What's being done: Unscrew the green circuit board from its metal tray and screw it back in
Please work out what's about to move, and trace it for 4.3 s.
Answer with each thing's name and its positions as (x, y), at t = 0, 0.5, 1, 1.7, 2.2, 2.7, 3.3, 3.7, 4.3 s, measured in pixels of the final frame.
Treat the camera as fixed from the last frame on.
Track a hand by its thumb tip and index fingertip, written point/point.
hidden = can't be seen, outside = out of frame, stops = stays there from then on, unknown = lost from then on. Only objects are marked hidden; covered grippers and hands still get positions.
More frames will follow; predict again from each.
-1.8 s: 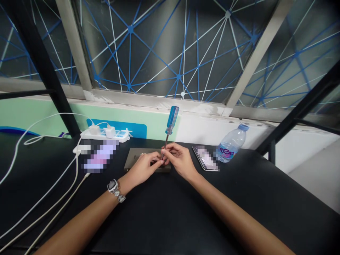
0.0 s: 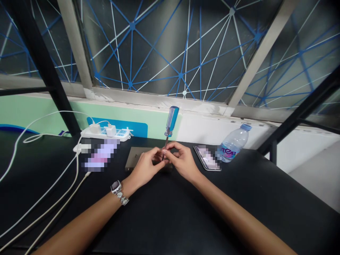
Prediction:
blue-handled screwdriver: (168, 132) (172, 131) (171, 132) (171, 132) (170, 132) (168, 131) (169, 131) (177, 131) (192, 142)
left hand: (168, 160)/(167, 156) (166, 159)/(170, 160) (166, 159)/(165, 158) (166, 159)/(164, 159) (168, 161)/(166, 159) (167, 160)/(169, 161) (165, 158)/(171, 159) (151, 165)/(161, 165) (151, 170)/(163, 170)
right hand: (163, 151)/(164, 151) (164, 150)/(160, 147) (163, 150)/(166, 152) (162, 150)/(166, 150) (163, 150)/(164, 152) (164, 151)/(162, 151) (163, 152)/(161, 150) (166, 147)/(170, 150) (181, 143)/(182, 146)

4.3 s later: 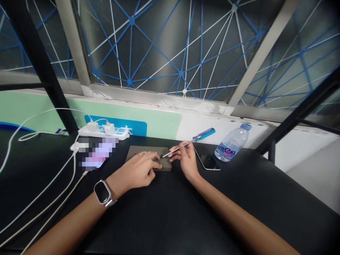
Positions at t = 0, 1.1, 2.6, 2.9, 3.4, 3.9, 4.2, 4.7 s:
blue-handled screwdriver: (192, 141) (201, 146) (168, 123) (166, 124) stops
metal tray with green circuit board: (148, 158) (146, 162) (147, 172) stops
left hand: (151, 169)/(162, 169) (152, 145)/(160, 142) (152, 152)/(157, 149) stops
right hand: (181, 142)/(182, 145) (186, 144)/(186, 146) (161, 133)/(161, 132) (160, 135)/(160, 132) (158, 136)/(155, 132) (157, 136)/(163, 137) (158, 135)/(158, 140) (158, 135)/(159, 138)

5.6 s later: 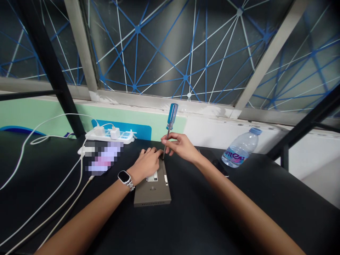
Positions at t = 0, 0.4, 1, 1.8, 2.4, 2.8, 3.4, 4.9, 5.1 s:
blue-handled screwdriver: (169, 128) (169, 128) (168, 128) (171, 128) (168, 128) (173, 125) (198, 155) (196, 157) (196, 158)
left hand: (157, 158)/(162, 156) (157, 158)/(162, 156) (157, 158)/(162, 156) (157, 158)/(162, 155) (157, 158)/(162, 156) (157, 158)/(162, 156) (160, 166)/(161, 163) (129, 159)/(130, 161) (125, 160)/(128, 162)
right hand: (162, 141)/(163, 141) (164, 141)/(162, 143) (164, 140)/(162, 142) (162, 143)/(164, 142) (161, 143)/(167, 143) (167, 136)/(167, 137) (182, 156)/(192, 155) (181, 159)/(189, 157) (180, 159)/(189, 158)

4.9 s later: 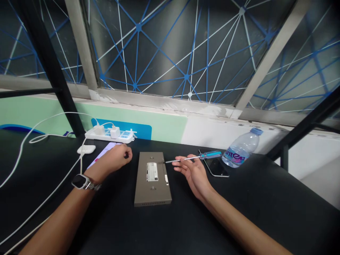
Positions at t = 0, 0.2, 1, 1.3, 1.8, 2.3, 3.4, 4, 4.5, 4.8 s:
blue-handled screwdriver: (197, 157) (196, 157) (187, 166) stops
metal tray with green circuit board: (152, 178) (152, 178) (158, 178) (158, 179) (160, 170) (160, 179) (160, 173) (160, 179) stops
grey metal cover: hidden hidden hidden hidden hidden (162, 163) (178, 168) (159, 136) (155, 145) (157, 145)
left hand: (129, 158)/(130, 161) (125, 159)/(128, 161) (155, 159)/(154, 149) (154, 159)/(149, 148) (151, 150)/(149, 136) (152, 150)/(159, 158) (156, 151)/(160, 152) (153, 161)/(150, 157) (150, 162)/(147, 156) (160, 154)/(161, 153)
right hand: (181, 159)/(190, 157) (181, 159)/(189, 157) (186, 167)/(189, 169) (179, 167)/(184, 164) (169, 170)/(168, 154) (182, 173)/(179, 166) (184, 155)/(183, 157) (165, 142)/(163, 140) (161, 149)/(161, 146) (176, 154)/(181, 155)

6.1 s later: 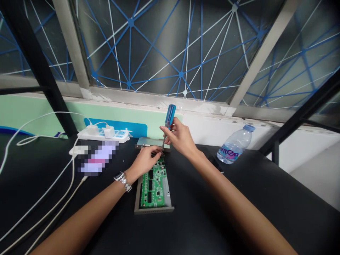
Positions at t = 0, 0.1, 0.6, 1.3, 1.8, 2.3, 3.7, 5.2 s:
right hand: (162, 127)/(168, 129) (162, 127)/(169, 129) (162, 129)/(167, 131) (159, 127)/(169, 133) (159, 128)/(164, 132) (158, 127)/(171, 134) (161, 129)/(164, 134) (160, 139)/(161, 142)

